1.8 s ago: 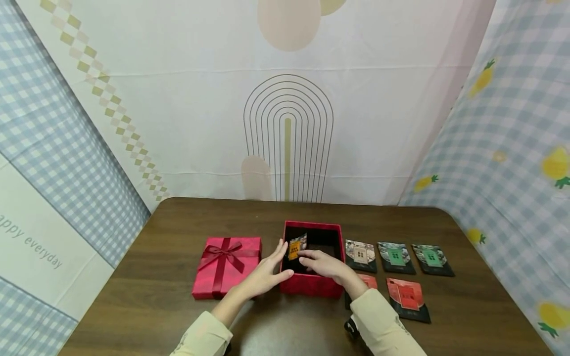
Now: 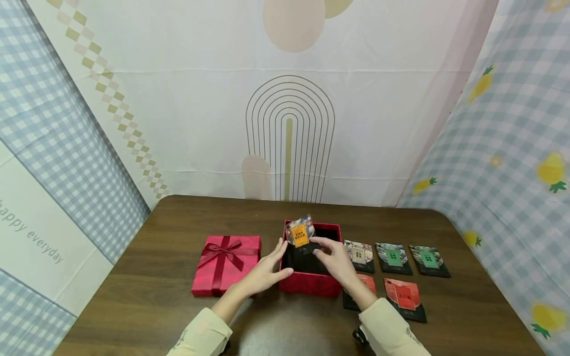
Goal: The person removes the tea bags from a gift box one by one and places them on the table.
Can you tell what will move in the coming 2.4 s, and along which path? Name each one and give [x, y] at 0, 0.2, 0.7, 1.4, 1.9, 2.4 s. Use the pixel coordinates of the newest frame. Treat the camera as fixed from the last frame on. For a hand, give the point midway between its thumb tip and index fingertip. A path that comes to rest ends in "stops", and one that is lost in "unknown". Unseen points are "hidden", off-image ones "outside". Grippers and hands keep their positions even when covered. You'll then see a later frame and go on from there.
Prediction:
tea bag with orange label: [302, 235] [310, 232] [346, 241] [405, 262] [444, 291] hidden
right hand: [314, 244] [324, 243] [360, 252] [424, 273] [462, 300] unknown

